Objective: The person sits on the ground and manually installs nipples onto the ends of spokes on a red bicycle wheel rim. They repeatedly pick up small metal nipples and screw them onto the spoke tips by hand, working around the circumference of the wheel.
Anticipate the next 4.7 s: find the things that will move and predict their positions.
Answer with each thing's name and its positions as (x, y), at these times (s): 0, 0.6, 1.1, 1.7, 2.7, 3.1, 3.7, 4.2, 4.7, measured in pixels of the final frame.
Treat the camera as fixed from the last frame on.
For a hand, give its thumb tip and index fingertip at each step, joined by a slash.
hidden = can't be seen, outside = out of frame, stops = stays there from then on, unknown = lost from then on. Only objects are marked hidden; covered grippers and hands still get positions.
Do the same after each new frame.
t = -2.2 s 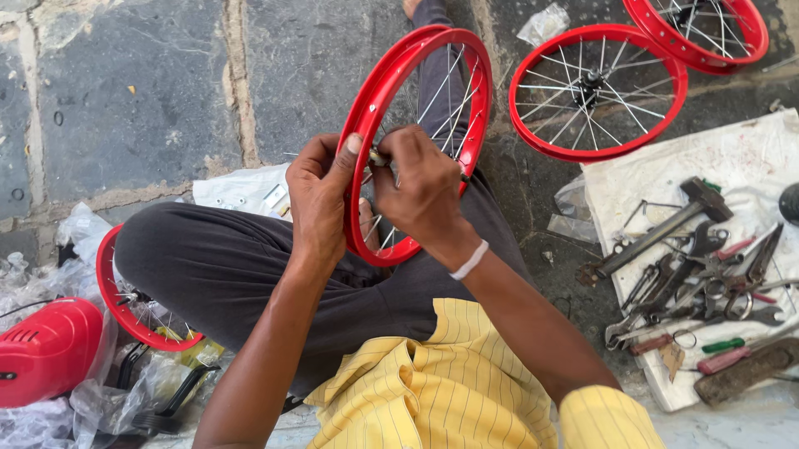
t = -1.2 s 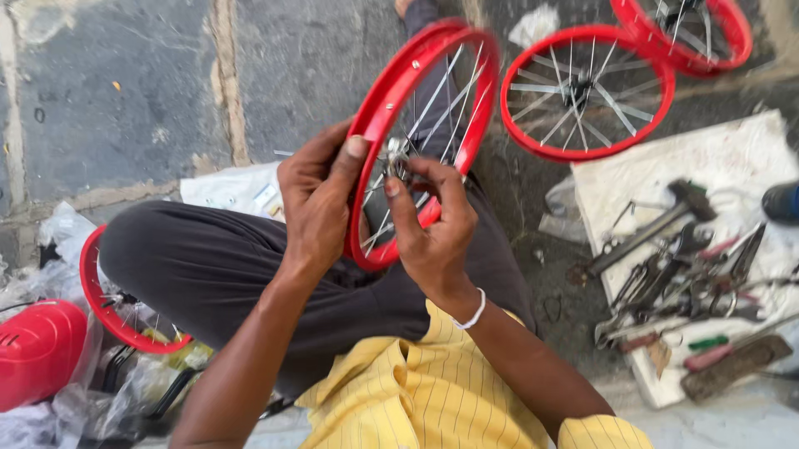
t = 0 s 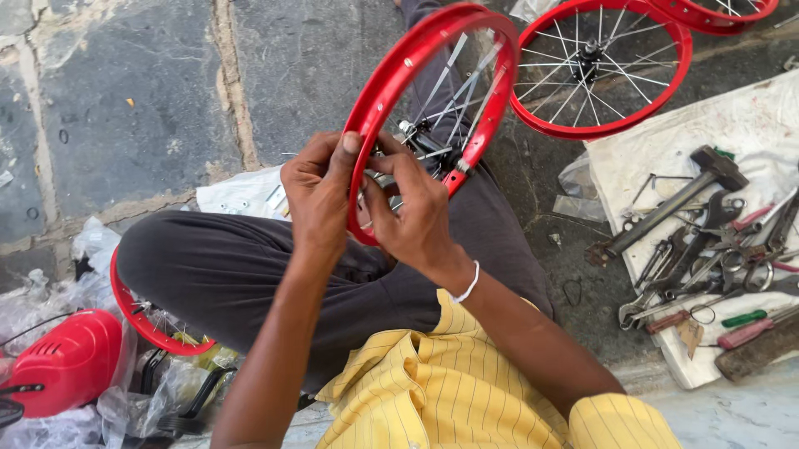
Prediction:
red spoked bicycle wheel: (429, 125) (423, 138) (411, 125) (407, 131) (401, 129) (407, 128) (405, 139) (404, 130) (410, 133)
small round metal spoke wrench: (378, 158) (387, 158) (377, 153) (368, 163) (357, 167) (371, 148) (355, 141) (363, 138) (369, 134)
left hand: (356, 134)/(369, 138) (353, 121)/(358, 111) (344, 138)/(351, 130) (338, 146)/(348, 168) (328, 155)/(349, 166) (334, 109)/(334, 92) (329, 124)/(336, 137) (324, 122)/(333, 133) (336, 122)/(352, 121)
right hand: (367, 172)/(380, 152) (373, 182)/(384, 153) (373, 178)/(371, 146) (363, 185)/(361, 152) (345, 186)/(357, 145) (361, 176)/(371, 167) (344, 162)/(332, 120) (350, 145)/(360, 126) (350, 145)/(363, 121)

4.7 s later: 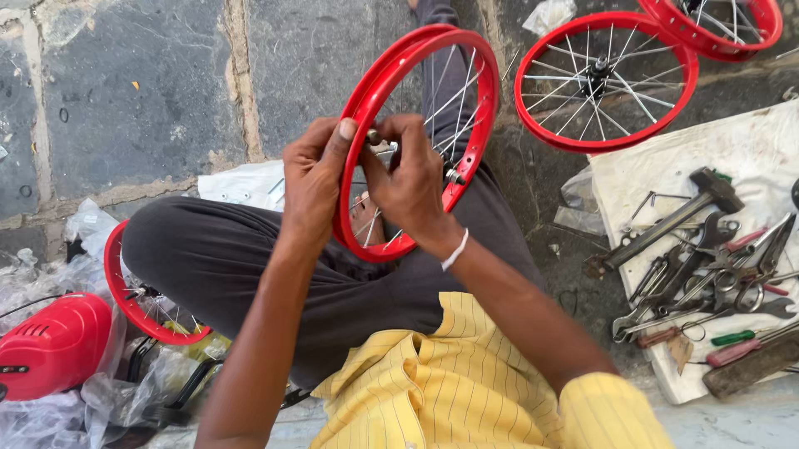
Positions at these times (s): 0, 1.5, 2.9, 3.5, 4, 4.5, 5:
small round metal spoke wrench: (378, 141) (386, 153) (390, 167) (395, 170) (396, 158) (395, 163) (387, 179)
left hand: (348, 127)/(362, 127) (365, 133)/(376, 139) (364, 160)/(363, 154) (370, 154)/(381, 160) (373, 142)/(386, 145) (362, 97)/(371, 88) (358, 155)/(363, 172)
right hand: (359, 150)/(373, 128) (387, 156)/(393, 147) (380, 195)/(367, 149) (381, 181)/(389, 151) (383, 167)/(399, 146) (389, 173)/(399, 165) (389, 191)/(367, 155)

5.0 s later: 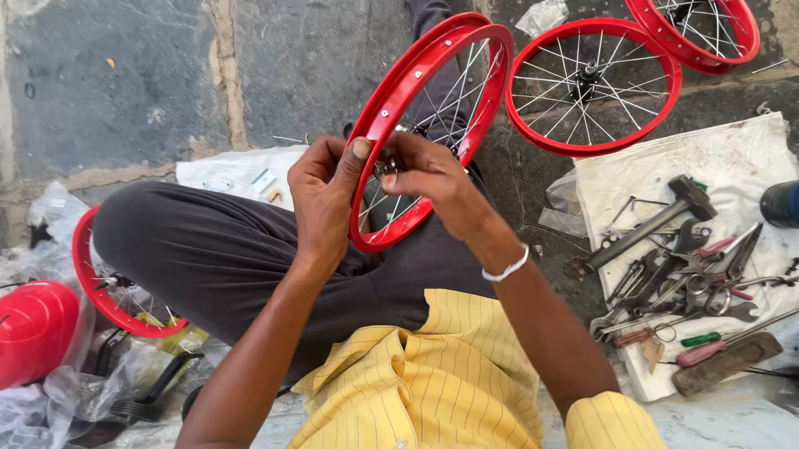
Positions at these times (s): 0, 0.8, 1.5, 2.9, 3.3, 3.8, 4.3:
red spoked bicycle wheel: (428, 132) (426, 126) (421, 134) (420, 135) (408, 136) (422, 130) (397, 141)
small round metal spoke wrench: (386, 166) (386, 145) (393, 131) (375, 134) (378, 135) (388, 133) (381, 133)
left hand: (357, 140)/(360, 158) (356, 122)/(378, 143) (363, 99)/(366, 70) (353, 113)/(353, 118) (343, 107)/(347, 116) (357, 103)/(367, 104) (374, 78)/(372, 58)
right hand: (388, 179)/(365, 140) (379, 159)/(396, 144) (385, 145)/(398, 119) (363, 129)/(375, 115) (359, 130)/(377, 117) (363, 122)/(387, 103) (374, 146)/(387, 133)

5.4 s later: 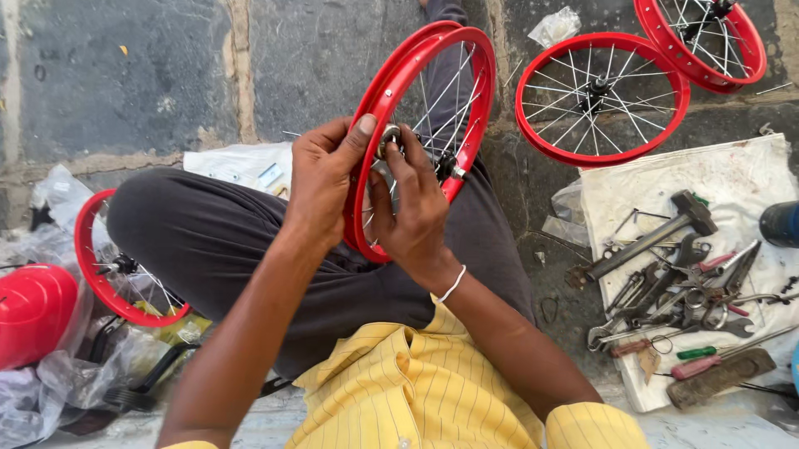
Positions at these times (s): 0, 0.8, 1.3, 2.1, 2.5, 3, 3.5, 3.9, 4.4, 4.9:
red spoked bicycle wheel: (419, 141) (427, 140) (429, 143) (432, 145) (409, 156) (425, 140) (430, 140) (424, 144) (431, 139) (424, 151)
small round metal spoke wrench: (390, 140) (384, 163) (391, 157) (397, 159) (383, 165) (386, 170) (388, 167) (385, 165) (397, 155) (422, 143)
left hand: (368, 130)/(383, 140) (362, 146)/(358, 138) (373, 139)/(387, 152) (374, 144)/(370, 151) (367, 110)/(370, 94) (367, 147)/(365, 154) (366, 143)/(373, 161) (359, 138)/(370, 165) (370, 140)/(371, 163) (404, 140)/(383, 87)
right hand: (382, 168)/(396, 149) (378, 184)/(373, 135) (375, 168)/(394, 157) (373, 162)/(386, 138) (385, 177)/(387, 166) (396, 197)/(387, 153) (385, 166)/(394, 155) (383, 171)/(397, 150) (377, 165)/(388, 141) (417, 160)/(429, 146)

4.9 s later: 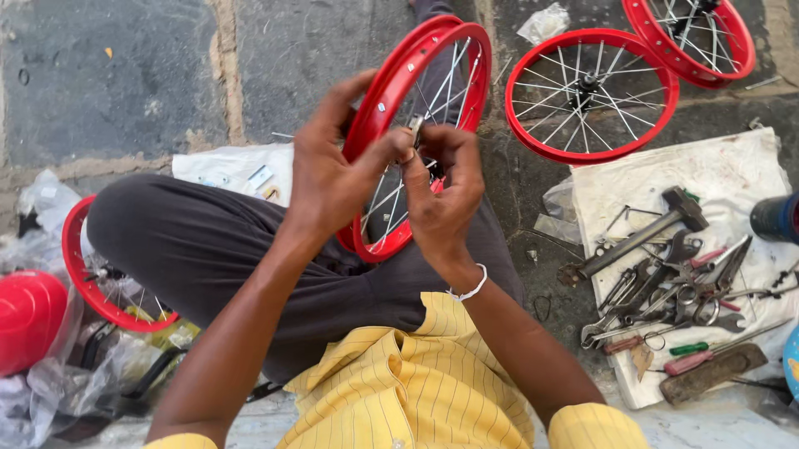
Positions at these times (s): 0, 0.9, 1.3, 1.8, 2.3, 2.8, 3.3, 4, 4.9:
red spoked bicycle wheel: (416, 138) (412, 144) (412, 144) (422, 132) (405, 150) (408, 136) (407, 125) (477, 158) (480, 152)
small round metal spoke wrench: (413, 131) (398, 154) (405, 146) (418, 140) (435, 156) (426, 155) hidden hidden (558, 89)
left hand: (395, 127)/(373, 72) (388, 163)/(361, 130) (401, 164)/(377, 117) (409, 159)/(384, 116) (418, 162)/(391, 73) (418, 186)/(394, 132) (412, 167)/(401, 130) (454, 182)/(430, 151) (441, 123)/(436, 174)
right hand: (408, 149)/(421, 134) (372, 152)/(388, 117) (380, 144)/(410, 130) (396, 140)/(413, 127) (432, 163)/(451, 144) (425, 181)/(419, 134) (389, 161)/(415, 131) (546, 124)/(545, 101) (596, 76)/(560, 82)

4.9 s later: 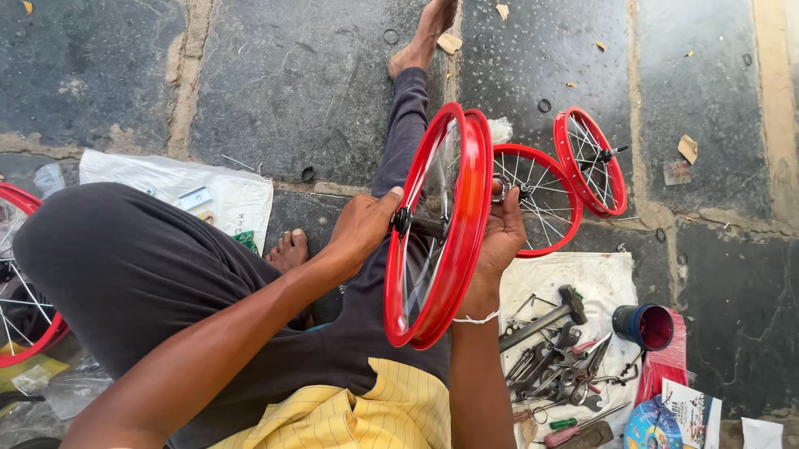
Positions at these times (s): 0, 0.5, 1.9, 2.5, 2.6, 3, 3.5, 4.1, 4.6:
red spoked bicycle wheel: (437, 226) (439, 221) (556, 213) (548, 216) stops
red spoked bicycle wheel: (15, 272) (15, 272) outside (340, 126) (328, 146) (336, 191) (332, 217) (367, 202) (377, 203)
small round metal spoke wrench: (497, 190) (503, 186) hidden hidden hidden hidden hidden (364, 239) (340, 231)
left hand: (397, 189)/(382, 232) (397, 185)/(386, 226) outside (156, 70)/(190, 59) (211, 132)/(229, 117) (308, 164)/(318, 147) (342, 166)/(358, 156) (296, 238)/(307, 226) (300, 211)/(300, 190)
right hand: (524, 187)/(499, 185) (532, 183)/(507, 185) (569, 258)/(569, 253) (514, 120)/(507, 119) (549, 159)/(542, 157) (639, 311)/(631, 305) (579, 229)/(571, 225) (354, 258)/(385, 233) (344, 242)/(345, 224)

